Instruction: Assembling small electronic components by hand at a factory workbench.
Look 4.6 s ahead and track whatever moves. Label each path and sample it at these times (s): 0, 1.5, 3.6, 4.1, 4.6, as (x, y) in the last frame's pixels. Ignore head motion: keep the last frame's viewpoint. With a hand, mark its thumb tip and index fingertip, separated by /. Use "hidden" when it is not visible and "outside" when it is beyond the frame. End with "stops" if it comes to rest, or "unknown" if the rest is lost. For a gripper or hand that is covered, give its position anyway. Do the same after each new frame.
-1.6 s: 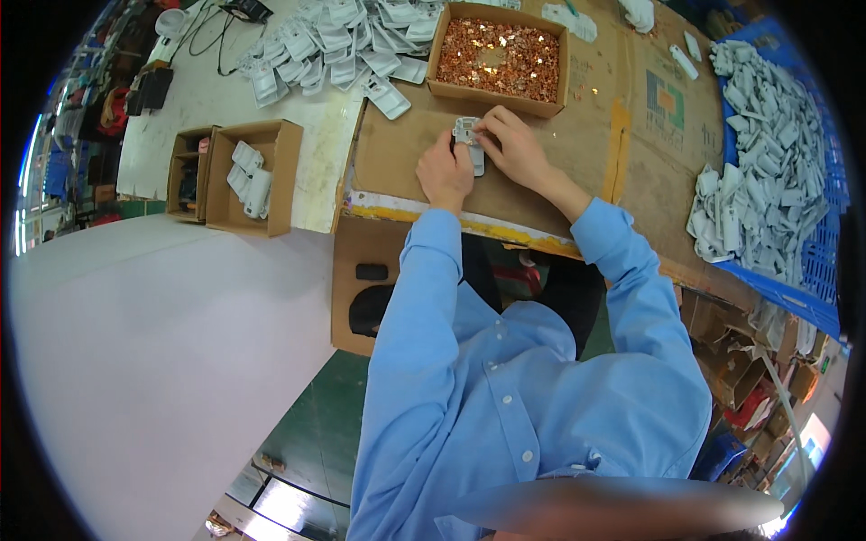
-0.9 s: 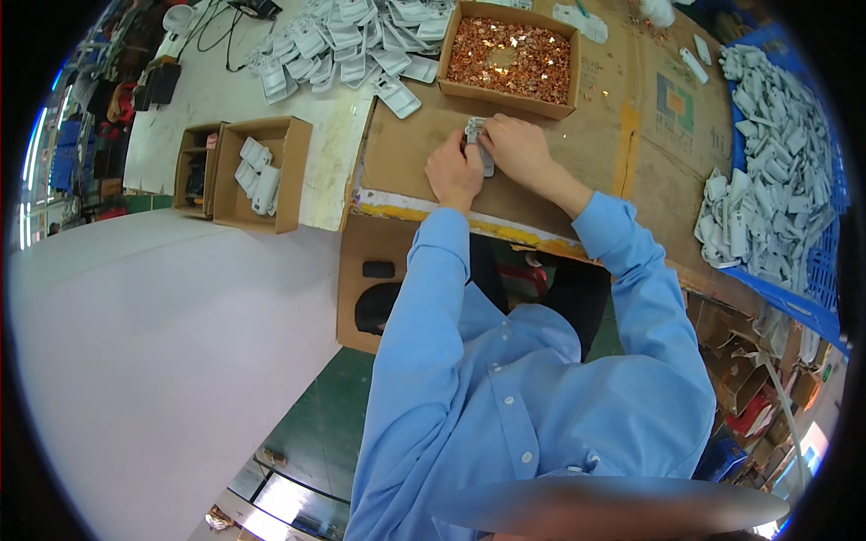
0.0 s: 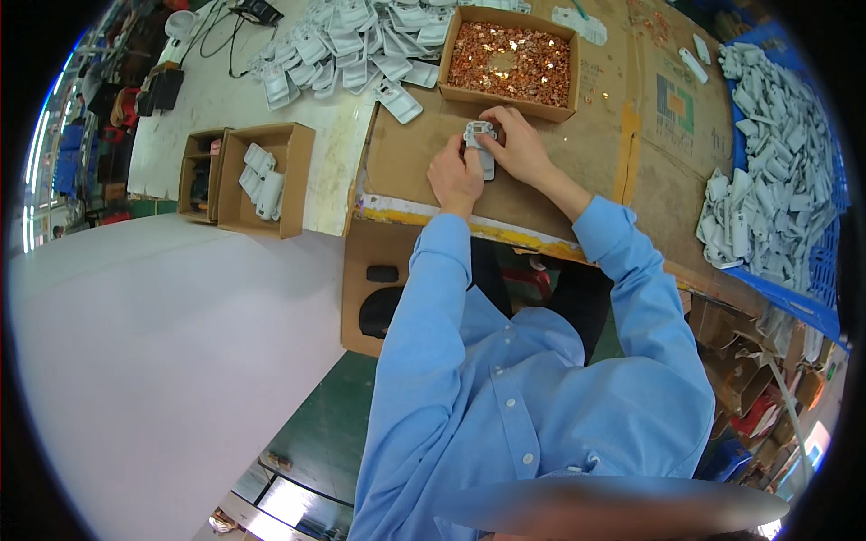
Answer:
white plastic housing: (480, 145) (481, 144) (406, 91) hidden hidden
left hand: (472, 142)/(469, 139) (479, 140)/(469, 143) (434, 98)/(427, 99) (305, 3)/(289, 11) (408, 166)/(386, 151)
right hand: (483, 136)/(486, 120) (483, 139)/(481, 131) (689, 210)/(703, 203) (675, 207)/(682, 206) (671, 203)/(679, 200)

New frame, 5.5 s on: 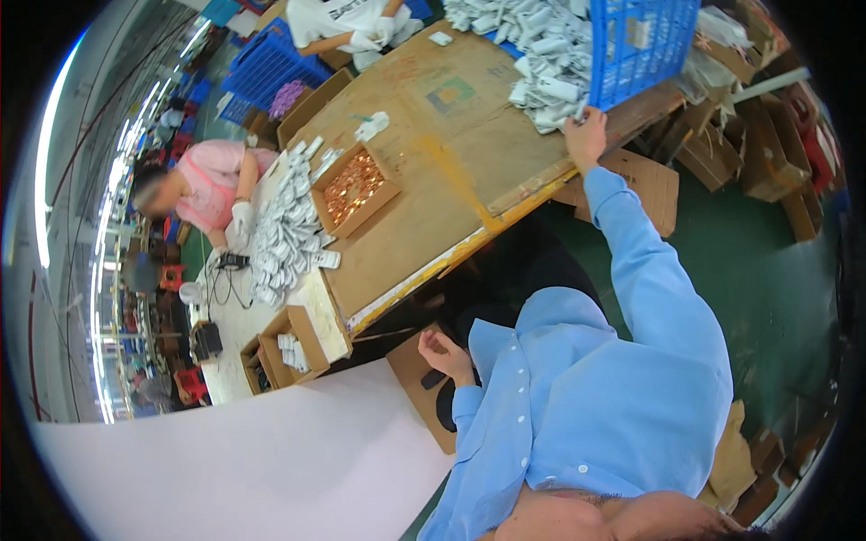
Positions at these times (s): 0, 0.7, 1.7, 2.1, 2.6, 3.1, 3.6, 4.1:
white plastic housing: hidden (571, 109) (388, 244) (385, 251) (388, 249) (382, 252) (425, 228) (473, 232)
left hand: (438, 334)/(425, 332) (440, 288)/(435, 283) (383, 242)/(380, 242) (374, 248)/(374, 247) (376, 249)/(376, 249) (374, 247)/(374, 243) (421, 219)/(422, 212) (467, 228)/(468, 219)
right hand: (571, 118)/(584, 110) (567, 111)/(565, 103) (361, 179)/(362, 178) (353, 194)/(356, 193) (356, 200)/(359, 194) (365, 210)/(368, 208) (428, 222)/(427, 214) (478, 221)/(476, 214)

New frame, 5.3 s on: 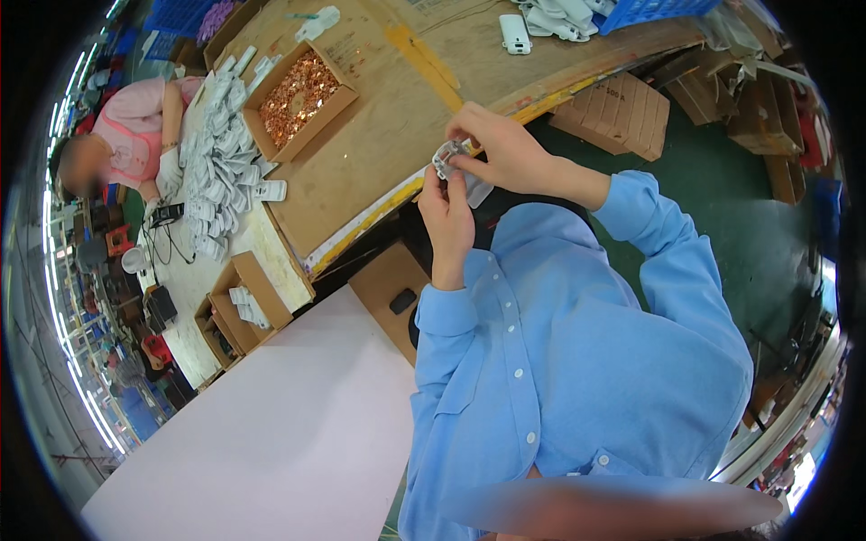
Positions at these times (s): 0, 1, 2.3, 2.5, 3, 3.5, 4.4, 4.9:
white plastic housing: (460, 169) (459, 175) (436, 169) (353, 189) hidden hidden hidden hidden
white plastic housing: hidden hidden hidden hidden hidden outside (358, 217) (378, 214)
left hand: (456, 171)/(455, 154) (452, 173)/(457, 162) (440, 173)/(438, 169) (351, 194)/(350, 191) (194, 217)/(194, 226) (315, 204)/(305, 201) (360, 218)/(352, 207) (380, 216)/(372, 206)
right hand: (457, 162)/(457, 143) (459, 167)/(469, 154) (440, 160)/(442, 144) (435, 142)/(428, 113) (572, 9)/outside (576, 4)/outside (304, 90)/(303, 91) (313, 92)/(313, 92)

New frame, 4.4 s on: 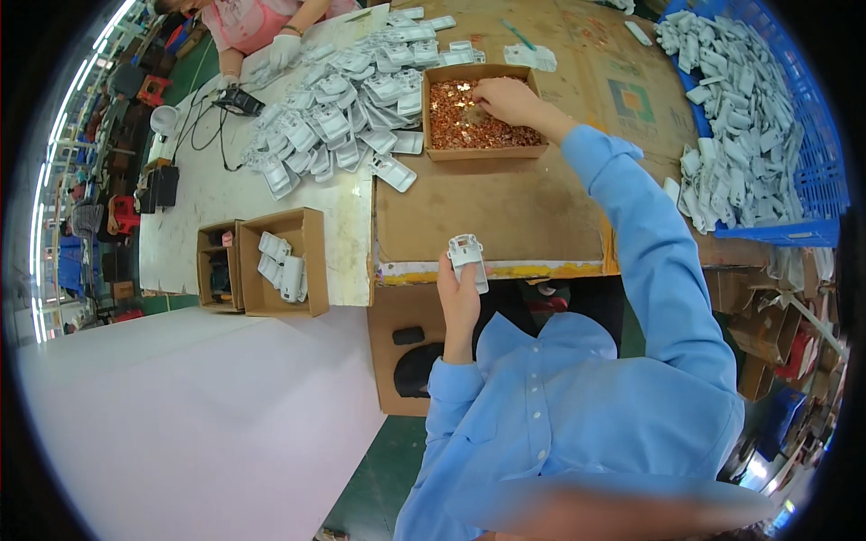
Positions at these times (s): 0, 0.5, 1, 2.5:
white plastic housing: (468, 260) (489, 270) (500, 268) (577, 341)
left hand: (471, 262)/(466, 246) (492, 274)/(486, 257) (504, 274)/(499, 248) (576, 337)/(580, 324)
right hand: (482, 102)/(478, 101) (483, 108)/(480, 108) (520, 252)/(520, 247) (587, 335)/(595, 324)

